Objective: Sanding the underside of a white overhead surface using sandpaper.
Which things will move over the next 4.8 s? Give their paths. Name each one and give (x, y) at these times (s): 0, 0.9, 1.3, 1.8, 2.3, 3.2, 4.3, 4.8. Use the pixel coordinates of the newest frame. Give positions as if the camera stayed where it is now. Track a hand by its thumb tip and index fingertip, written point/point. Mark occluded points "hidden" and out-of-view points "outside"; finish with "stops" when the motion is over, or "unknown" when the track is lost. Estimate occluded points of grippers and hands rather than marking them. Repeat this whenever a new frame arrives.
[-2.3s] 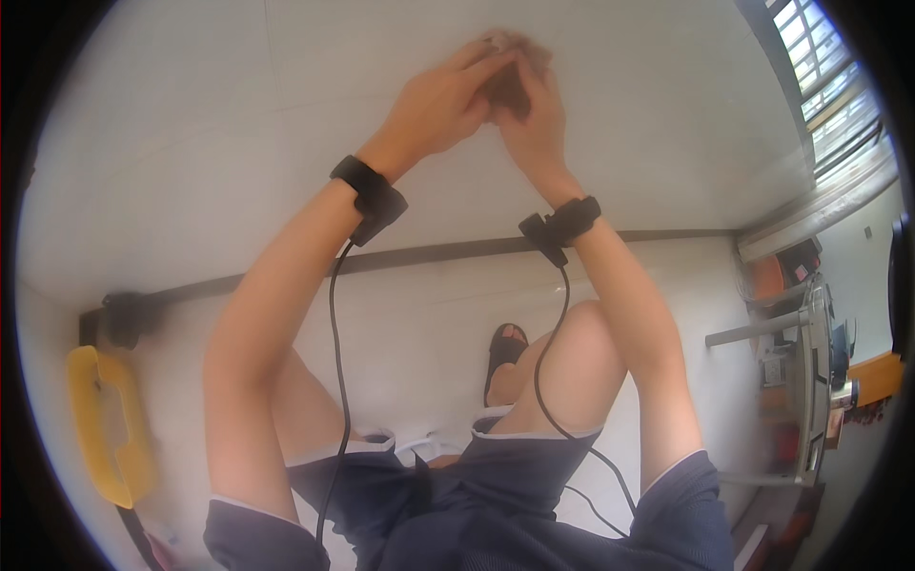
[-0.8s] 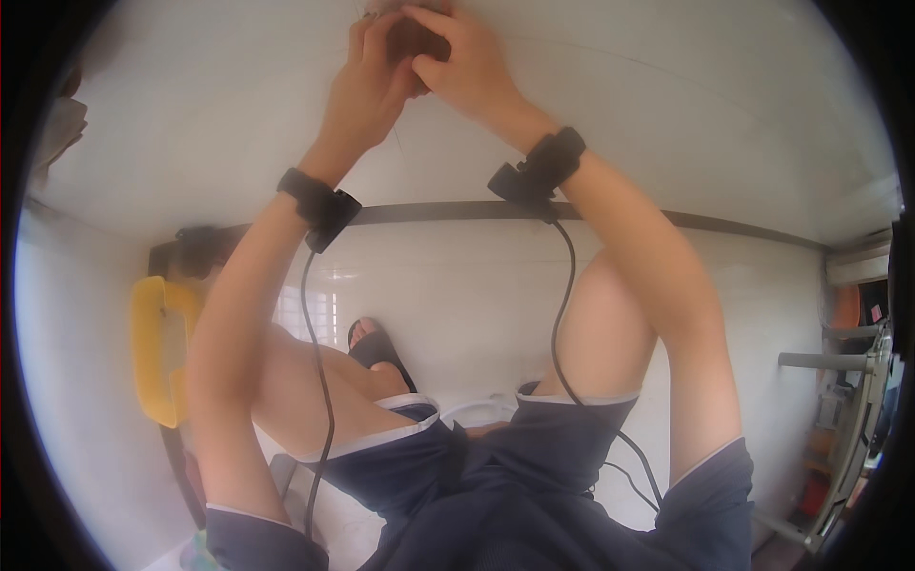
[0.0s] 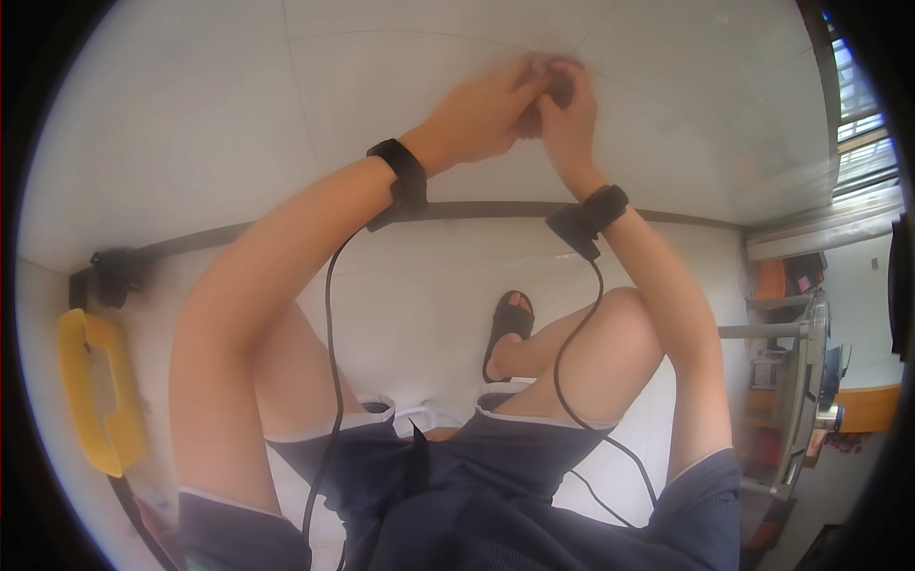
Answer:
folded pinkish-brown cloth-like sheet: (552, 90) (368, 44) (399, 63) (507, 106) (521, 95) (374, 98) (509, 106) (389, 137)
left hand: (505, 111)/(552, 63) (355, 91)/(369, 20) (366, 116)/(383, 33) (467, 139)/(505, 76) (472, 134)/(507, 69) (352, 136)/(368, 69) (469, 143)/(495, 87) (381, 157)/(400, 106)
right hand: (543, 89)/(552, 57) (362, 83)/(360, 28) (400, 78)/(379, 34) (514, 106)/(505, 72) (523, 98)/(512, 63) (380, 115)/(358, 75) (505, 115)/(498, 78) (385, 146)/(381, 120)

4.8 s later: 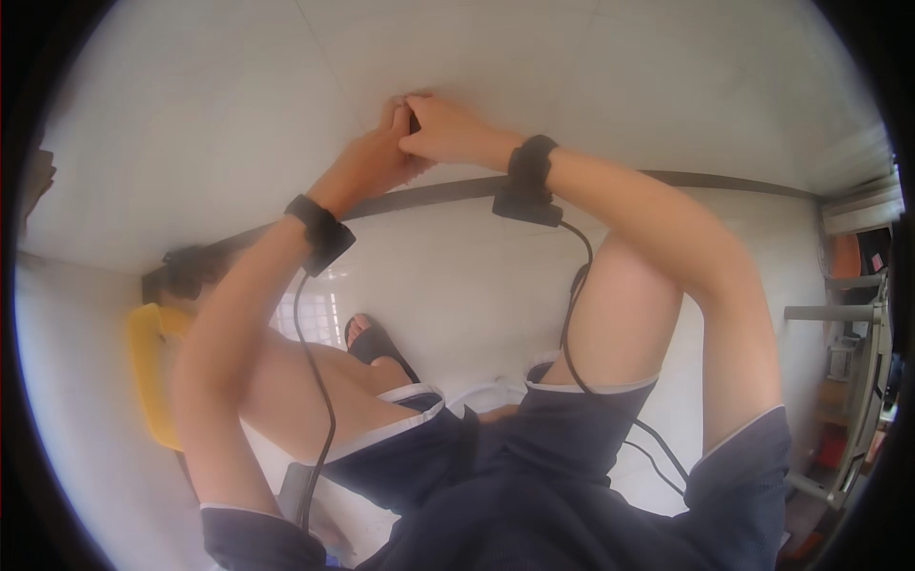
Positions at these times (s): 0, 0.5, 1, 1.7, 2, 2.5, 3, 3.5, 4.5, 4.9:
folded pinkish-brown cloth-like sheet: (412, 126) (402, 94) (518, 114) (476, 118) (434, 124) (391, 116) (502, 107) (523, 135) (381, 148) (448, 135)
left hand: (409, 147)/(417, 95) (401, 127)/(390, 71) (477, 126)/(504, 65) (439, 114)/(473, 77) (397, 111)/(428, 78) (363, 113)/(389, 82) (445, 137)/(484, 94) (492, 145)/(516, 107) (355, 160)/(375, 121) (399, 150)/(440, 113)
right hand: (407, 136)/(402, 111) (400, 112)/(377, 85) (518, 72)/(496, 54) (481, 80)/(474, 75) (431, 85)/(419, 76) (416, 122)/(388, 102) (517, 101)/(486, 75) (540, 129)/(515, 104) (399, 137)/(365, 123) (454, 138)/(432, 120)

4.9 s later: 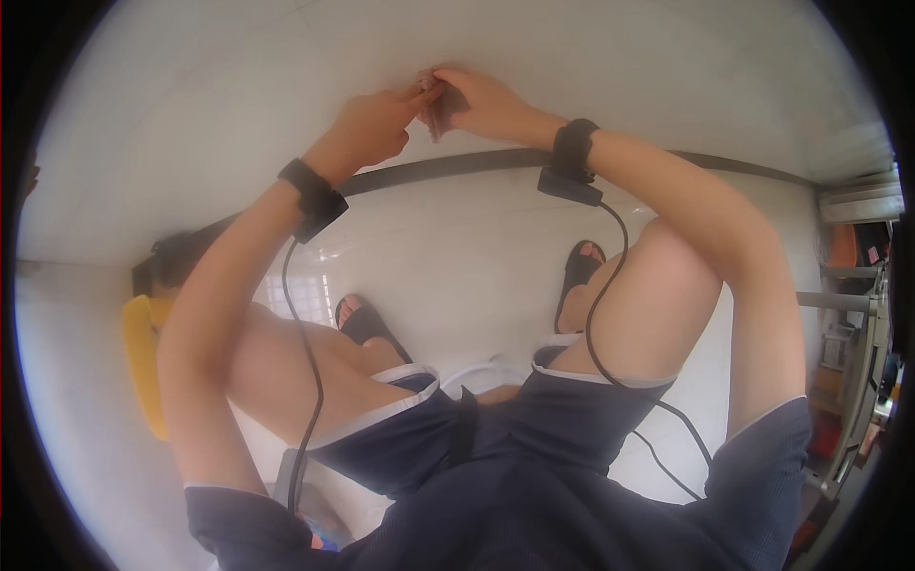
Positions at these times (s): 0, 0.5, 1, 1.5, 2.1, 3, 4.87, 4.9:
folded pinkish-brown cloth-like sheet: (445, 104) (525, 87) (474, 113) (401, 102) (403, 80) (481, 110) (402, 193) (408, 185)
left hand: (394, 119)/(437, 83) (475, 107)/(527, 81) (432, 124)/(468, 108) (355, 114)/(387, 96) (381, 95)/(395, 52) (437, 128)/(462, 96) (368, 212)/(367, 204) (377, 208)/(379, 199)
right hand: (451, 107)/(429, 89) (532, 95)/(524, 69) (482, 108)/(471, 103) (408, 107)/(389, 96) (405, 61)/(380, 54) (499, 80)/(465, 67) (399, 165)/(387, 164) (404, 156)/(393, 156)

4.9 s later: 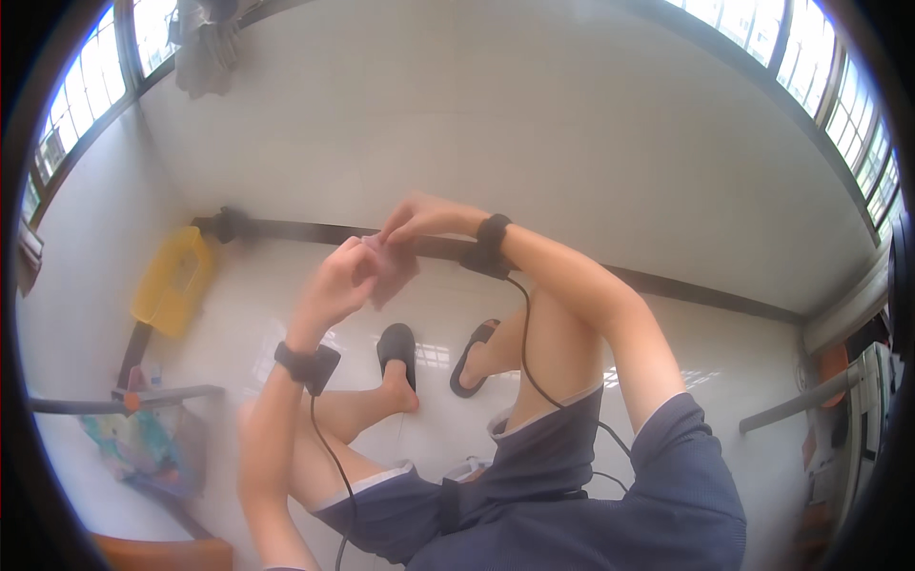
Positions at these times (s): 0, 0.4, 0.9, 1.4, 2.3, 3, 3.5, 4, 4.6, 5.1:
folded pinkish-brown cloth-like sheet: (392, 267) (346, 196) (443, 269) (496, 282) (522, 269) (555, 235) (533, 156) (543, 36) (534, 61) (545, 87)
left hand: (366, 280)/(368, 272) (356, 202)/(357, 190) (430, 251)/(433, 225) (489, 286)/(500, 257) (498, 268)/(526, 256) (519, 262)/(562, 221) (505, 174)/(516, 147) (530, 73)/(526, 20) (520, 56)/(509, 3) (523, 74)/(519, 21)
right hand: (391, 243)/(385, 245) (350, 192)/(340, 190) (432, 249)/(417, 252) (498, 278)/(483, 265) (519, 263)/(505, 252) (557, 234)/(548, 205) (555, 164)/(541, 127) (552, 72)/(558, 16) (531, 56)/(539, 13) (550, 61)/(559, 21)

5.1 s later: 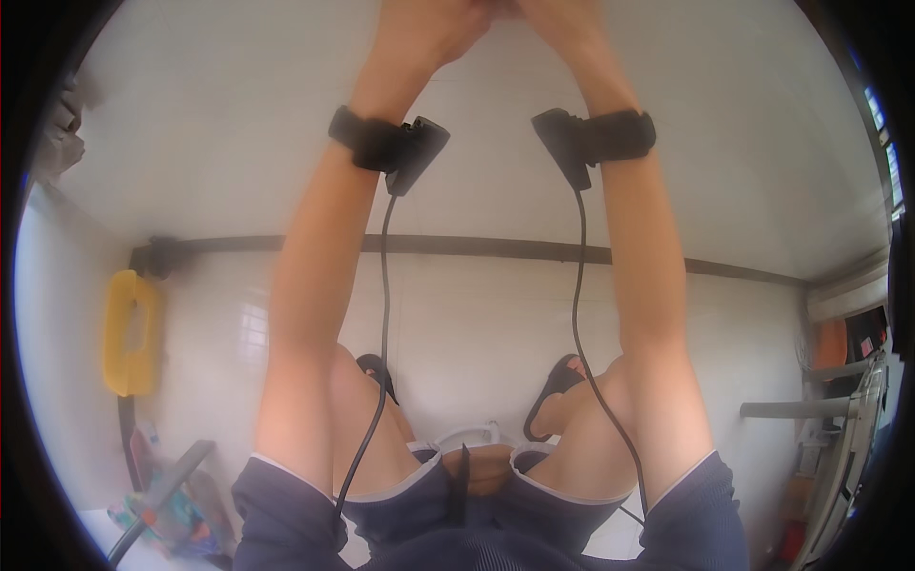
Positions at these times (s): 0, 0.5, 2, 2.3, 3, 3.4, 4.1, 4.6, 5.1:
folded pinkish-brown cloth-like sheet: (503, 7) outside hidden hidden outside (588, 40) (616, 45) (632, 49) (557, 22)
left hand: outside (470, 15)/outside outside (622, 29)/outside (551, 66)/outside (571, 71)/outside (584, 29)/outside (612, 35)/outside (521, 38)/outside

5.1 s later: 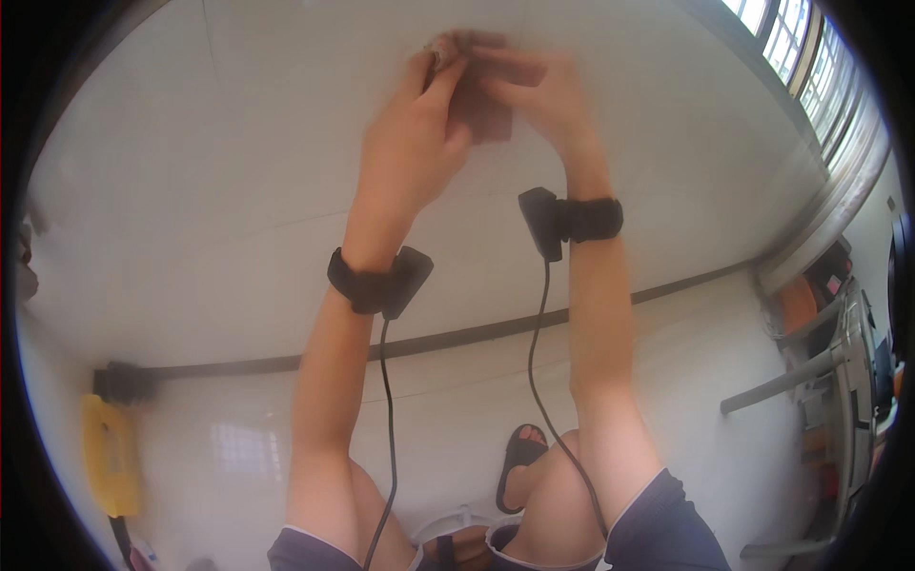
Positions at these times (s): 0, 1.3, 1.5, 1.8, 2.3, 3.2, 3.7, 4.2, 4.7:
folded pinkish-brown cloth-like sheet: (482, 93) (317, 32) (294, 4) (269, 18) (298, 104) (363, 88) (355, 20) (382, 29) (380, 16)
left hand: (449, 118)/(459, 53) (292, 55)/(296, 6) (268, 34)/(268, 0) (258, 38)/(258, 3) (270, 83)/(279, 52) (327, 53)/(339, 11) (356, 45)/outside (380, 69)/(375, 24) (375, 67)/(372, 15)
right hand: (488, 78)/(477, 47) (318, 50)/outside (279, 14)/outside (271, 39)/outside (292, 90)/(280, 36) (355, 32)/outside (352, 27)/outside (387, 45)/(377, 7) (384, 42)/(372, 2)

